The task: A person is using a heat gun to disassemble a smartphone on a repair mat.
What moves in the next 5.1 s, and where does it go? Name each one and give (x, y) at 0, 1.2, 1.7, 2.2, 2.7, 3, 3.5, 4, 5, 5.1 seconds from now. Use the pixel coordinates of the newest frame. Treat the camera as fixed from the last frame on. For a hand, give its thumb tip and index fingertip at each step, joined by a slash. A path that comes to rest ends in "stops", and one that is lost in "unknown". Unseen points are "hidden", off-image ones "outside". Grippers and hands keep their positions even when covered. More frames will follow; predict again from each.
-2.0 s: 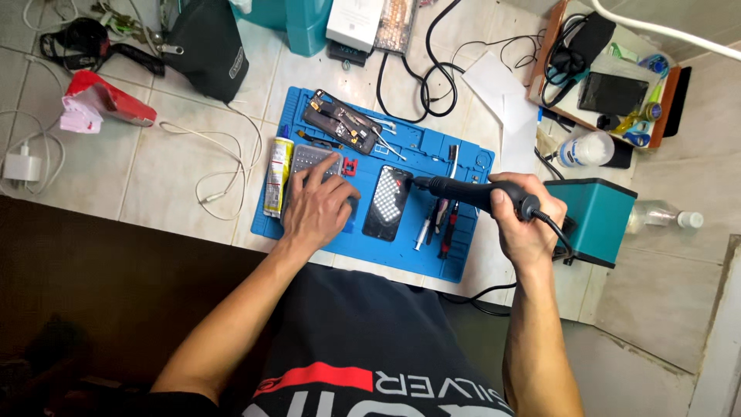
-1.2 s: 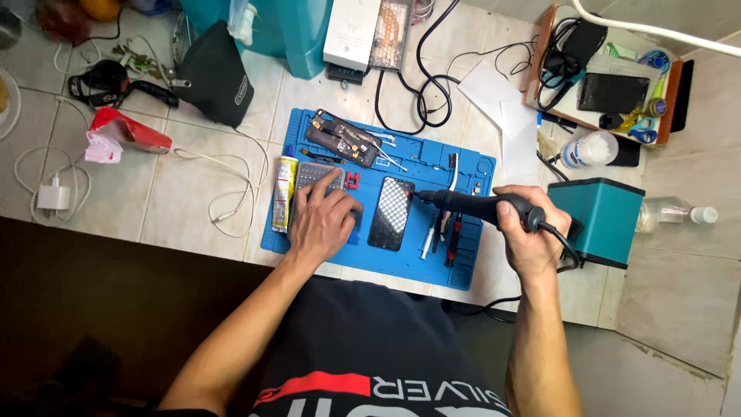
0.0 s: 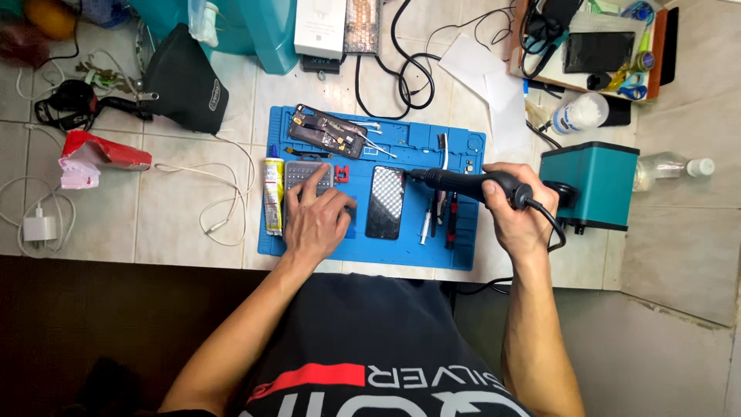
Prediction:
black heat gun handpiece: (472, 185) (478, 186) (478, 187) (480, 185) (479, 182) (480, 181) (478, 186) (478, 195) (479, 199) (480, 201)
left hand: (341, 208)/(351, 211) (310, 187)/(332, 200) (328, 192)/(331, 215) (313, 175)/(362, 179) (310, 175)/(353, 175) (290, 171)/(325, 212) (285, 174)/(335, 189) (290, 177)/(338, 190) (292, 171)/(340, 186) (291, 172)/(335, 193)
right hand: (485, 180)/(488, 166) (497, 182)/(498, 169) (494, 181)/(495, 168) (497, 178)/(498, 166) (495, 176)/(496, 163) (500, 177)/(500, 163) (500, 183)/(499, 169) (500, 191)/(497, 180) (504, 193)/(500, 180) (504, 196)/(502, 184)

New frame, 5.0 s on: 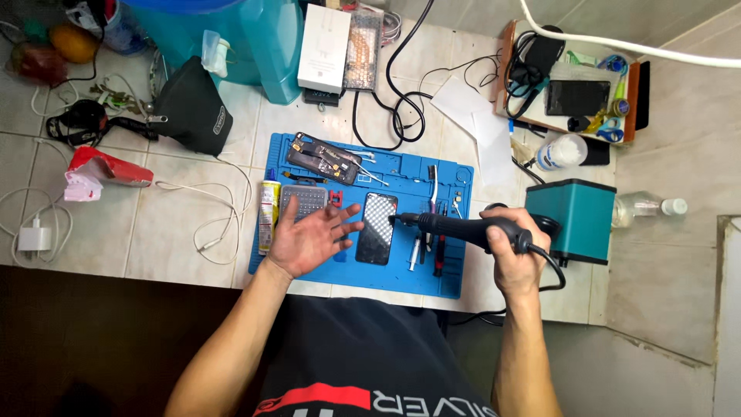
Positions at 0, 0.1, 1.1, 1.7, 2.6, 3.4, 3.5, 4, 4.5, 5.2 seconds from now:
left hand: (289, 196)/(334, 211) (288, 196)/(329, 218) (293, 196)/(315, 234) (301, 199)/(316, 236) (304, 199)/(319, 235) (306, 200)/(321, 235) (303, 200)/(326, 234) (304, 200)/(345, 217) (304, 201)/(345, 219) (310, 199)/(348, 220)
right hand: (489, 224)/(485, 212) (488, 227)/(487, 216) (484, 236)/(496, 215) (482, 219)/(485, 210) (479, 216)/(484, 208) (480, 214)/(485, 204) (481, 215)/(485, 205) (482, 217)/(487, 203) (472, 218)/(476, 205) (476, 219)/(479, 209)

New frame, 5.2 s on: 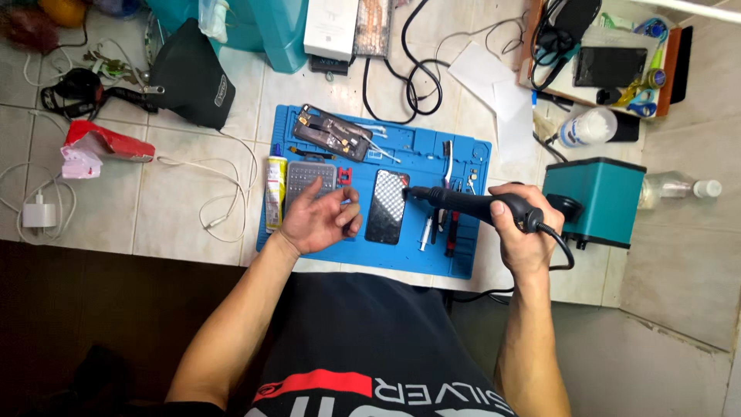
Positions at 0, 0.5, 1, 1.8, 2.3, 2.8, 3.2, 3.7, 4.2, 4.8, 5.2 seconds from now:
left hand: (316, 176)/(355, 199) (363, 209)/(353, 210) (361, 212)/(345, 220) (353, 207)/(337, 220) (360, 205)/(336, 220) (358, 206)/(331, 222) (350, 205)/(338, 220) (349, 199)/(345, 216) (362, 205)/(361, 205) (354, 201)/(344, 223) (355, 199)/(346, 219)

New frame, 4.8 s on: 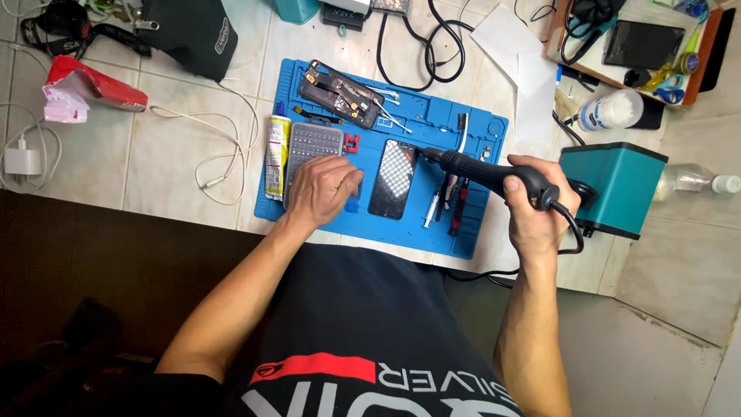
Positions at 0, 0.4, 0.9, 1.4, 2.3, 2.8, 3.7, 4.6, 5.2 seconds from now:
black heat gun handpiece: (491, 175) (490, 182) (493, 183) (489, 179) (488, 187) (492, 182) (489, 177) (484, 189) (489, 190)
left hand: (362, 170)/(348, 193) (363, 168)/(351, 189) (356, 169)/(353, 186) (357, 172)/(349, 189) (353, 171)/(352, 182) (362, 174)/(347, 185) (363, 176)/(350, 186) (364, 172)/(350, 184) (316, 157)/(369, 176)
right hand: (510, 175)/(517, 162) (508, 181)/(516, 167) (517, 181)/(518, 165) (506, 183)/(513, 165) (512, 182)/(512, 168) (513, 180)/(515, 164) (502, 175)/(506, 160) (501, 186)/(501, 173) (510, 188)/(510, 174)

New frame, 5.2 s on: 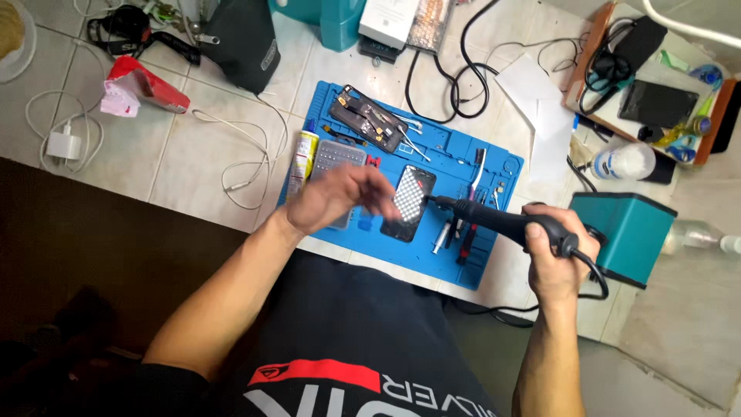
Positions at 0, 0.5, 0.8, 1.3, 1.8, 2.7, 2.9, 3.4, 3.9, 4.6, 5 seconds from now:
black heat gun handpiece: (505, 224) (512, 216) (507, 217) (507, 213) (508, 209) (493, 235) (490, 243) (481, 258) (471, 260) (461, 248) (459, 243)
left hand: (348, 172)/(393, 195) (316, 138)/(388, 144) (314, 144)/(367, 146) (329, 146)/(365, 146) (339, 154)/(365, 149) (345, 157)/(365, 150) (347, 157)/(365, 152) stops
right hand: (526, 224)/(527, 210) (532, 215)/(534, 203) (524, 213)/(526, 201) (524, 210)/(526, 201) (524, 208)/(527, 198) (504, 230)/(507, 218) (500, 238)/(502, 226) (496, 252)/(496, 240) (487, 256)/(485, 243) (477, 242)/(475, 229) (473, 236)/(472, 222)

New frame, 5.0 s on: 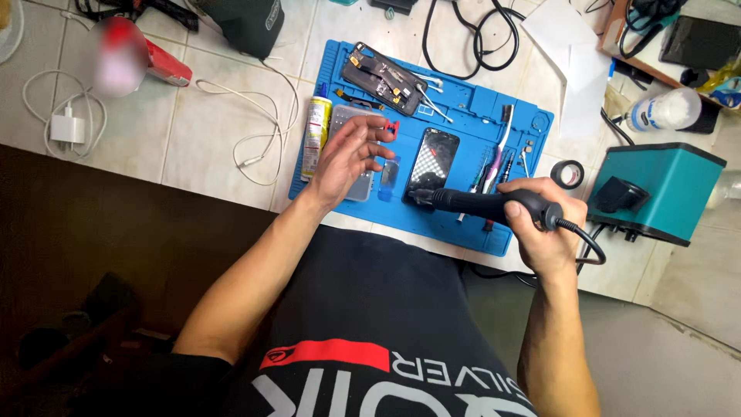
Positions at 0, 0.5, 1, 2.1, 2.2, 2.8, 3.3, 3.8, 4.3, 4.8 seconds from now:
black heat gun handpiece: (489, 206) (487, 204) (485, 204) (490, 196) (491, 193) (492, 193) (490, 190) (495, 178) (496, 175) (501, 158)
right hand: (505, 198)/(501, 184) (503, 196)/(500, 182) (501, 196)/(499, 183) (508, 188)/(505, 174) (509, 187)/(507, 173) (513, 186)/(511, 173) (508, 183)/(507, 168) (518, 173)/(516, 158) (519, 168)/(517, 153) (525, 157)/(526, 141)

